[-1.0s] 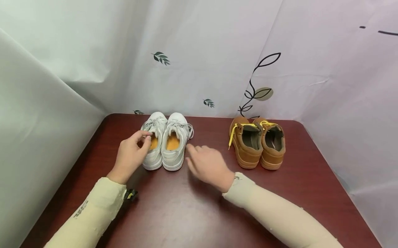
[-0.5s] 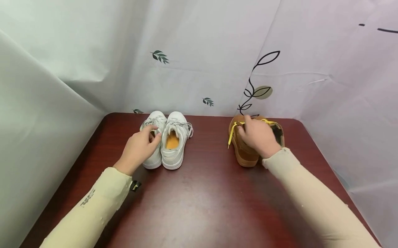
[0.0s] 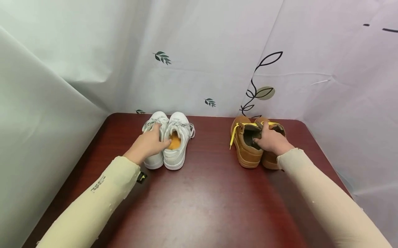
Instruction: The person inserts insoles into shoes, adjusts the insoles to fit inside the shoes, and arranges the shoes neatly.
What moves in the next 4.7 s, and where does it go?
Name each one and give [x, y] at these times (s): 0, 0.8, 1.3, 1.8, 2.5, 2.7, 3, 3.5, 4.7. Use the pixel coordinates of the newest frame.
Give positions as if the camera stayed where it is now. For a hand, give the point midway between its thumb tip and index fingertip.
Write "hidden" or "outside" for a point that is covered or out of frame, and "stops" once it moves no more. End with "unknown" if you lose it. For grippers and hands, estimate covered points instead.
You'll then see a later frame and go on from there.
pair of white sneakers: [167, 141] [167, 141] [167, 140] [167, 140] [167, 140] [167, 140] [167, 141] [176, 141] [185, 144]
pair of brown shoes with yellow laces: [259, 142] [259, 142] [259, 142] [259, 141] [258, 142] [259, 141] [255, 143] [240, 143] [232, 147]
left hand: [160, 132] [162, 133] [162, 133] [163, 133] [162, 133] [162, 133] [162, 133] [171, 134] [185, 137]
right hand: [259, 130] [261, 128] [261, 129] [261, 129] [260, 128] [260, 128] [257, 127] [241, 127] [230, 131]

